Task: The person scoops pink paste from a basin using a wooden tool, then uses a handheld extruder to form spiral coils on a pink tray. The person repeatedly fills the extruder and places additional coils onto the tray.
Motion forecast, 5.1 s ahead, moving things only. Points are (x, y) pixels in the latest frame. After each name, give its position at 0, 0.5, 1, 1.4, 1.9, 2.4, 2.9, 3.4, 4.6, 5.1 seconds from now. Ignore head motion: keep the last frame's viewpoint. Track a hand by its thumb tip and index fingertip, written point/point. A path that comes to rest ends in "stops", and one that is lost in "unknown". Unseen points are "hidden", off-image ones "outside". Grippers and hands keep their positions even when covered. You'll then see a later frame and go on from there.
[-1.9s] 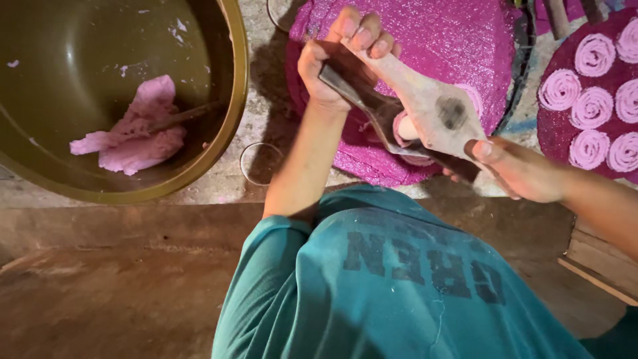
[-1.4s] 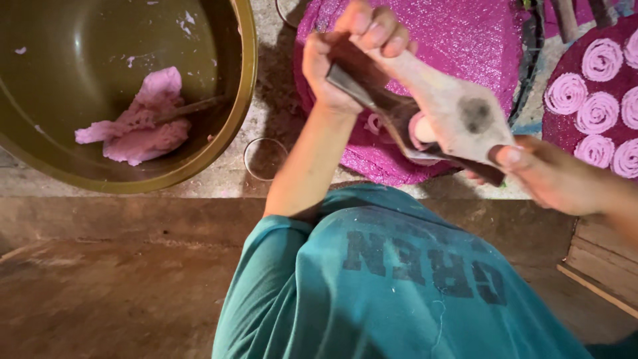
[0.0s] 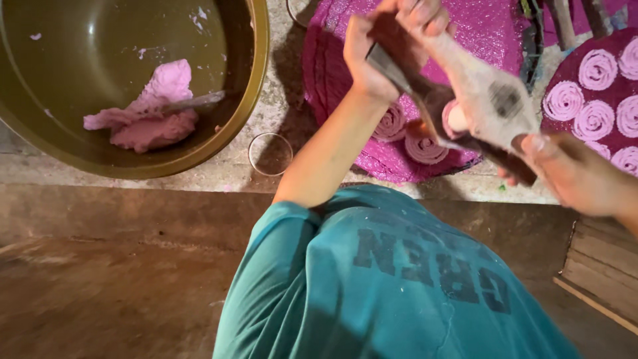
wooden extruder press with orange nozzle: (469, 108) (457, 72) (410, 67) (419, 64) (507, 89) (546, 111) (559, 115) (543, 101) (428, 73) (422, 65)
round pink mesh tray: (414, 70) (414, 70) (414, 70) (414, 70) (414, 70) (414, 70) (414, 70) (396, 51) (425, 65) (425, 65)
left hand: (364, 14)/(395, 23) outside unknown
right hand: (526, 138)/(501, 167) (516, 112)/(484, 131) (471, 100)/(463, 131) (488, 110)/(445, 125) (557, 151)/(494, 117) (587, 178)/(516, 127) (597, 181)/(523, 130) (584, 171)/(507, 127) (473, 98)/(455, 96) (474, 89)/(463, 95)

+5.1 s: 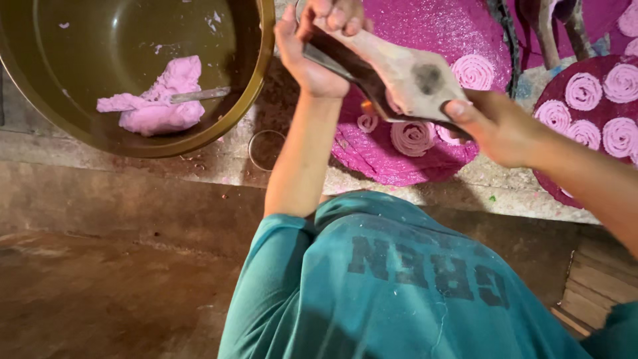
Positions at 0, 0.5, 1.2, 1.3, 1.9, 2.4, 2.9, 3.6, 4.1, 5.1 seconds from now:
wooden extruder press with orange nozzle: (404, 80) (414, 74) (410, 69) (392, 67) (429, 60) (410, 43) (441, 31) (485, 96) (485, 78) (429, 59)
left hand: (286, 14)/(323, 23) (297, 8)/(331, 15) outside/(325, 11) outside/(298, 14) outside/(346, 8) (318, 3)/(344, 4) (350, 78)/(353, 65) (338, 136)/(340, 119) (382, 80)/(385, 31) outside/(367, 10)
right hand: (451, 105)/(445, 111) (462, 97)/(467, 122) (458, 91)/(463, 115) (437, 93)/(446, 120) (475, 83)/(477, 103) (458, 73)/(458, 90) (483, 66)/(459, 71) (526, 152)/(470, 137) (533, 111)/(489, 119) (474, 73)/(474, 71)

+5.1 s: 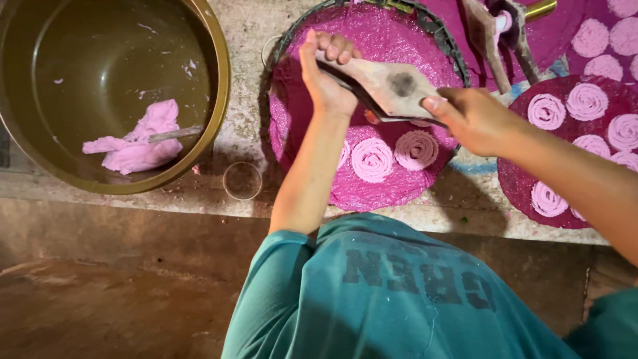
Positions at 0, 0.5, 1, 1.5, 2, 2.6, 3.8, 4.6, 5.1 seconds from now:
wooden extruder press with orange nozzle: (384, 88) (383, 86) (373, 69) (407, 62) (378, 93) (458, 66) (492, 31) (520, 99) (532, 99)
left hand: (309, 37)/(323, 49) (307, 27)/(318, 45) (298, 7)/(308, 26) outside/(347, 15) (310, 36)/(316, 56) outside (396, 70)/(399, 59) (363, 94)/(365, 88) (349, 110)/(360, 86)
right hand: (423, 98)/(429, 95) (425, 97)/(427, 107) (409, 85)/(418, 104) (447, 71)/(454, 83) (417, 102)/(426, 119) (509, 88)/(496, 114) (526, 57)/(497, 77) (549, 147)/(503, 147) (558, 152)/(508, 147)

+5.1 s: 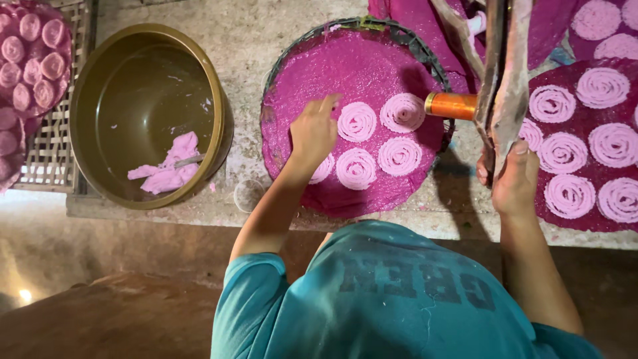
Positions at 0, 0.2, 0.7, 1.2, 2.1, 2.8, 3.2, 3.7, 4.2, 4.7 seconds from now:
wooden extruder press with orange nozzle: (498, 95) (489, 97) (251, 209) (108, 264) (115, 164) (76, 153) (81, 154) (83, 151) (59, 155) (52, 160)
flat wooden spatula: (188, 161) (188, 161) (188, 161) (188, 161) (211, 133) (169, 161) (94, 128) (37, 163) (25, 168) (27, 164)
lump of pink paste: (170, 168) (170, 168) (170, 168) (170, 168) (170, 168) (115, 180) outside stops
left hand: (329, 122)/(336, 99) (328, 130)/(338, 107) (324, 215)/(358, 214) (103, 269)/(118, 256) (129, 170)/(108, 158) (88, 155)/(66, 145) (99, 167)/(70, 144) (97, 160)/(82, 141) (68, 161)/(45, 144) (57, 166)/(50, 142)
right hand: (528, 146)/(486, 146) (519, 145)/(482, 142) (343, 216)/(334, 152) (139, 288)/(166, 261) (216, 135)/(208, 129) (179, 175)/(163, 165) (100, 126)/(103, 120) (48, 156)/(49, 156) (39, 163)/(38, 158) (40, 142)/(39, 140)

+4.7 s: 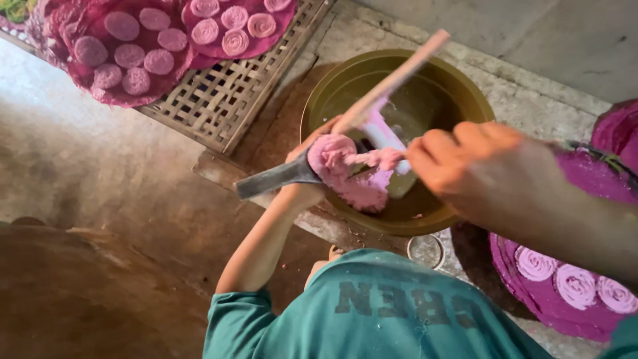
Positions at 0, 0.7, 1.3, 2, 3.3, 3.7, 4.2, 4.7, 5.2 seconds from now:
wooden extruder press with orange nozzle: (334, 142) (346, 136) (310, 98) (310, 95) (626, 301) outside outside (601, 287) (611, 273)
flat wooden spatula: (384, 158) (360, 160) (372, 176) (371, 190) (398, 207) stops
round pink mesh tray: (576, 241) (576, 241) (576, 241) (576, 241) (576, 241) (554, 255) (573, 268) stops
left hand: (344, 154)/(342, 123) (356, 150)/(350, 111) (323, 109)/(311, 88) (321, 130)/(313, 110) (519, 257)/(553, 228) (486, 218)/(468, 197) (603, 224)/(631, 219) (589, 220)/(609, 212) (567, 188)/(596, 200)
right hand: (454, 163)/(447, 158) (378, 168)/(382, 166) (387, 185)/(376, 170) (383, 197)/(372, 193) outside/(594, 345) outside/(636, 341) outside/(604, 345) (630, 334)/(619, 358) outside/(613, 335)

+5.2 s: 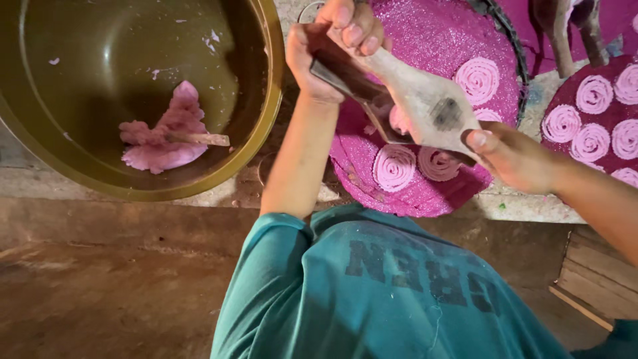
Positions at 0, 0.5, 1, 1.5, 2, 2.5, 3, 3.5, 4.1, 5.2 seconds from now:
wooden extruder press with orange nozzle: (414, 110) (416, 109) (428, 101) (443, 109) (412, 130) (458, 137) (497, 114) (548, 140) (552, 142) (543, 143)
left hand: (291, 32)/(340, 30) (285, 20)/(341, 16) (320, 8)/(359, 8) (340, 27)/(370, 23) (307, 43)/(337, 49) (374, 82)/(395, 54) (414, 127)/(415, 117) (394, 101)/(398, 94) (396, 108)/(393, 101) (363, 108)/(381, 106)
right hand: (472, 131)/(467, 162) (475, 134)/(471, 160) (491, 121)/(502, 157) (502, 125)/(492, 160) (473, 146)/(454, 186) (542, 163)/(489, 187) (569, 163)/(499, 161) (596, 196)/(513, 157) (593, 196)/(508, 169) (577, 201)/(497, 168)

